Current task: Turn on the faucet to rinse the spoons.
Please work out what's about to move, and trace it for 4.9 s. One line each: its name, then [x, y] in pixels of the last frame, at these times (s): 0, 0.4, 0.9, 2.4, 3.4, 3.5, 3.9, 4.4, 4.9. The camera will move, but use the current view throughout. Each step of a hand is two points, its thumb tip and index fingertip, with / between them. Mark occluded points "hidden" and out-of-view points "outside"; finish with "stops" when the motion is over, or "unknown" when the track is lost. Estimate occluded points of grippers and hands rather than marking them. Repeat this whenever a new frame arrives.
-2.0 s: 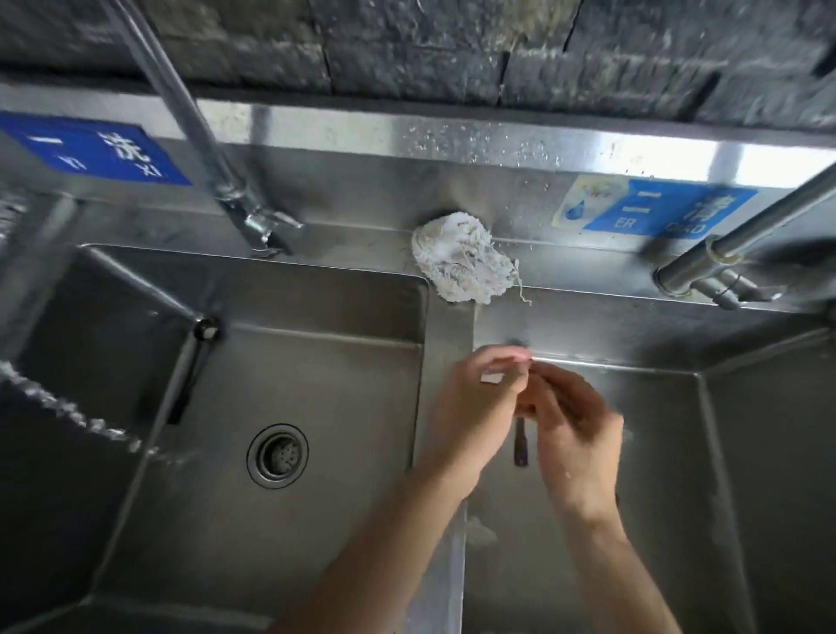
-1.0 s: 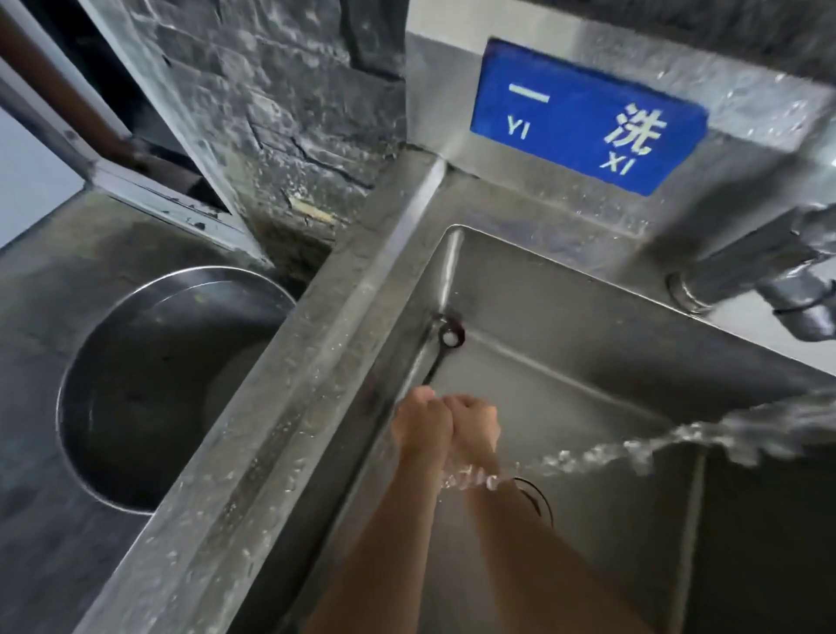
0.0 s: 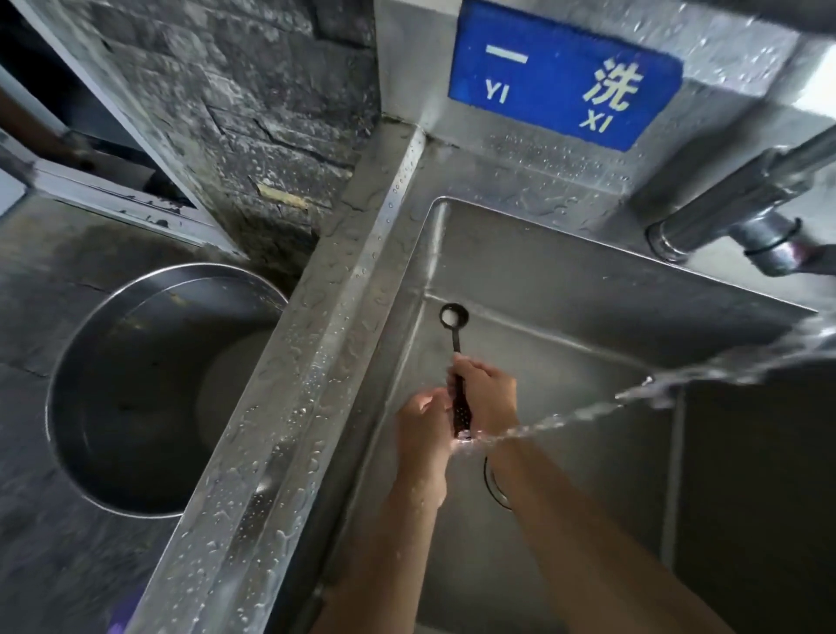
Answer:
dark brown long-handled measuring spoon: [458, 370] [490, 423] [546, 588] [566, 596] [580, 509] [595, 460] [690, 261] [625, 410] [555, 578]
left hand: [447, 400]/[456, 394] [463, 456]/[474, 457] [530, 489]/[561, 517] [559, 498]/[584, 496] [597, 439]/[596, 414] [610, 399]/[608, 363] [720, 182]/[702, 146] [630, 338]/[629, 322] [548, 488]/[554, 498]
right hand: [453, 368]/[446, 378] [481, 416]/[470, 436] [534, 549]/[530, 621] [563, 609]/[544, 597] [574, 612]/[543, 595] [587, 591]/[562, 567] [641, 448]/[643, 426] [626, 520]/[576, 500] outside

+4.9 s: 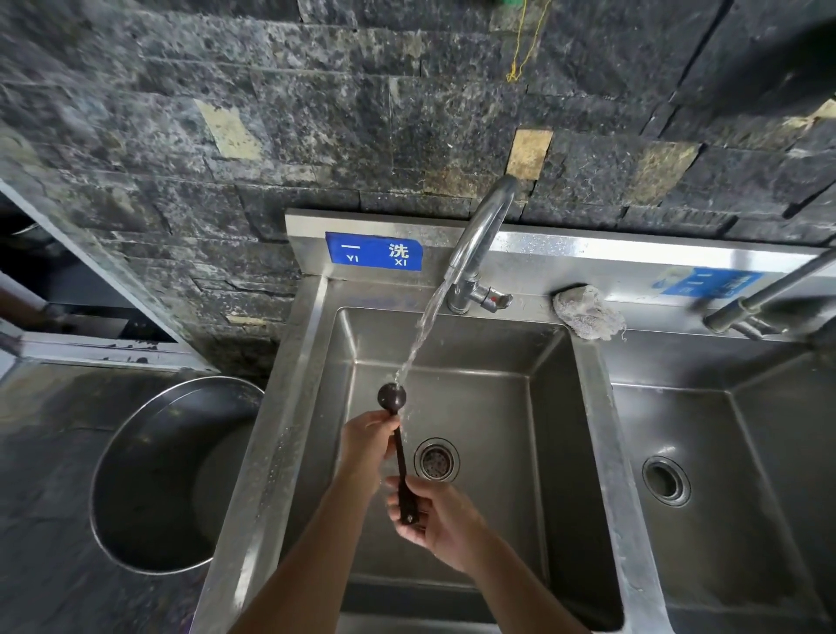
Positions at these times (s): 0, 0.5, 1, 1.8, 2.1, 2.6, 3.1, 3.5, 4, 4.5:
dark brown long-handled measuring spoon: [400, 454] [408, 455] [402, 455] [401, 317] [397, 330] [412, 444] [473, 454] [573, 432] [666, 415] [627, 419]
left hand: [399, 425]/[401, 427] [404, 429]/[412, 426] [402, 427]/[410, 427] [400, 296]/[406, 286] [398, 316]/[401, 307] [404, 423]/[411, 424] [458, 433]/[466, 432] [558, 409]/[567, 406] [673, 409]/[681, 412] [625, 420]/[638, 421]
right hand: [401, 489]/[381, 496] [397, 483]/[395, 491] [385, 482]/[389, 497] [397, 386]/[392, 378] [400, 386]/[391, 389] [421, 475]/[412, 491] [497, 489]/[487, 486] [604, 463]/[587, 446] [678, 437]/[672, 433] [635, 418]/[625, 418]

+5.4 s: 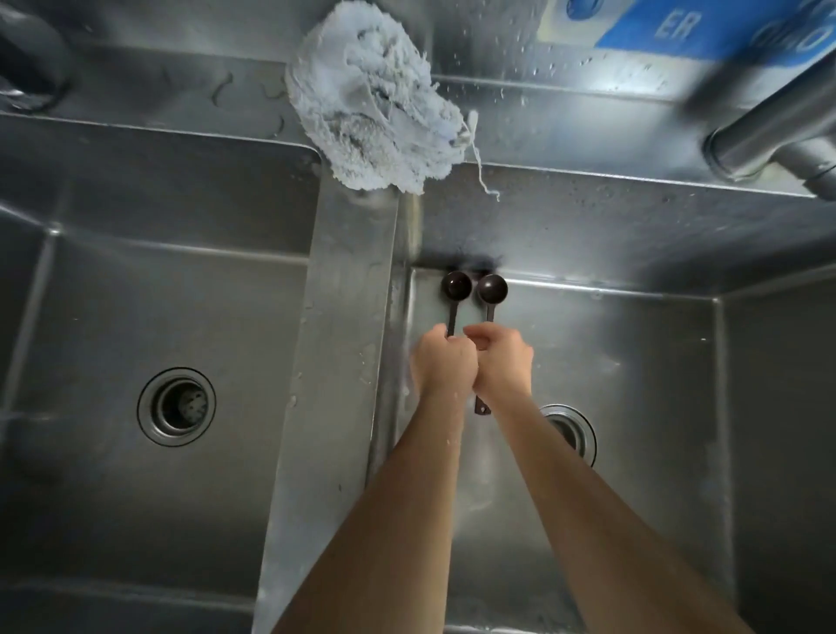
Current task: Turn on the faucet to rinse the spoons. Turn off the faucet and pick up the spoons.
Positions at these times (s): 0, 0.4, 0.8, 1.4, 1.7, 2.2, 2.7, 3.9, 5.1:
dark brown long-handled measuring spoon: [451, 336] [422, 344] [422, 344] [422, 344] [422, 344] [422, 344] [422, 344] [453, 335] [524, 294]
dark brown long-handled measuring spoon: [487, 340] [487, 340] [487, 340] [487, 340] [487, 340] [487, 340] [487, 340] [487, 344] [637, 311]
chrome faucet handle: [23, 68] [23, 68] [23, 68] outside outside outside stops
left hand: [453, 344]/[447, 330] [376, 314]/[408, 297] outside outside outside outside [469, 286]/[463, 289] [452, 333]/[447, 324] [491, 335]/[514, 293]
right hand: [464, 343]/[461, 335] [459, 254]/[426, 272] outside outside outside outside [482, 319]/[470, 306] [487, 336]/[493, 329] [654, 344]/[631, 320]

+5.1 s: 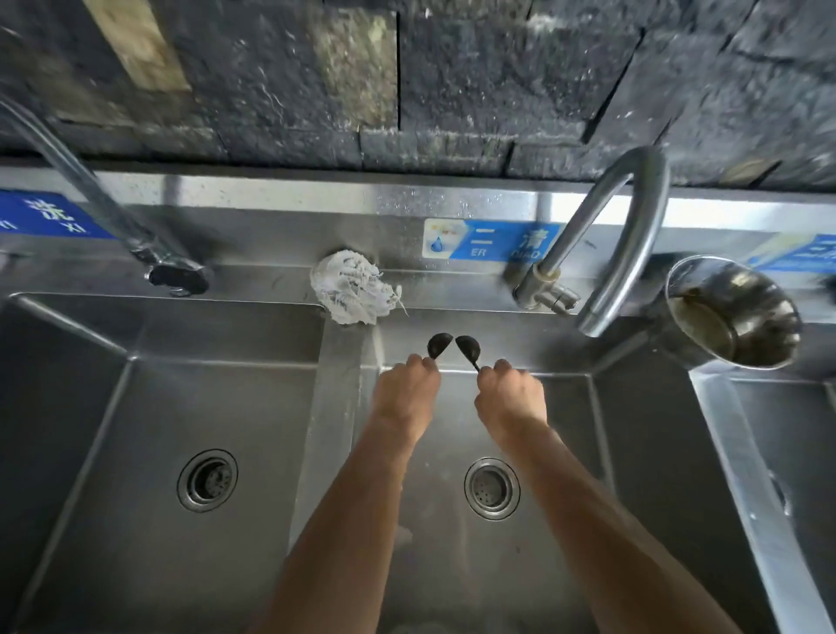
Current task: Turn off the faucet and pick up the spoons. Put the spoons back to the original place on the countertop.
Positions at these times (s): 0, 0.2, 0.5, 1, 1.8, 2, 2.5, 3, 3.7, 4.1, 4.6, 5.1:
dark brown long-handled measuring spoon: [425, 369] [421, 346] [384, 367] [274, 346] outside outside hidden hidden hidden hidden hidden hidden
dark brown long-handled measuring spoon: [482, 374] [491, 356] [453, 375] [375, 376] outside hidden hidden hidden hidden hidden hidden hidden
left hand: [409, 390]/[420, 369] [405, 368]/[417, 340] [384, 351]/[384, 361] [305, 326]/[295, 309] outside outside unknown
right hand: [494, 390]/[487, 380] [506, 375]/[499, 365] [457, 362]/[448, 360] [395, 359]/[389, 355] outside outside unknown

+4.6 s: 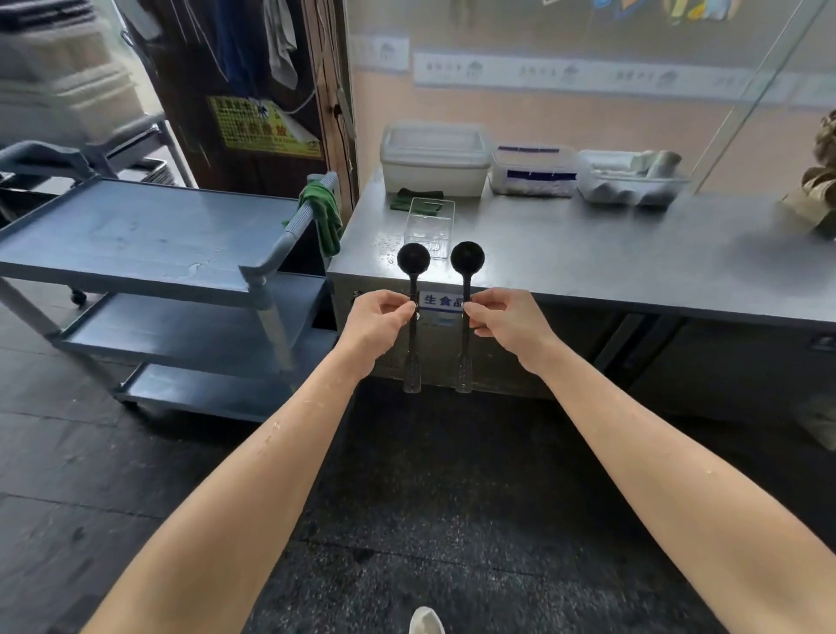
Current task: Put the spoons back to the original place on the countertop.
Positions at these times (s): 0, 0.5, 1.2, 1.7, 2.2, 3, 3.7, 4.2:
dark brown long-handled measuring spoon: [413, 318] [419, 279] [379, 206] [399, 190] [433, 166] [425, 154] [420, 203] [422, 222]
dark brown long-handled measuring spoon: [466, 318] [464, 278] [415, 211] [425, 198] [455, 173] [444, 153] [438, 214] [435, 233]
left hand: [413, 302]/[413, 303] [420, 268]/[418, 268] [378, 197]/[379, 198] [399, 182]/[400, 182] [433, 159]/[432, 158] [424, 147]/[423, 150] [417, 202]/[420, 201] [419, 219]/[421, 219]
right hand: [466, 304]/[465, 302] [464, 265]/[463, 268] [415, 201]/[417, 202] [426, 189]/[428, 191] [455, 164]/[455, 168] [444, 147]/[444, 146] [440, 212]/[438, 211] [440, 227]/[439, 230]

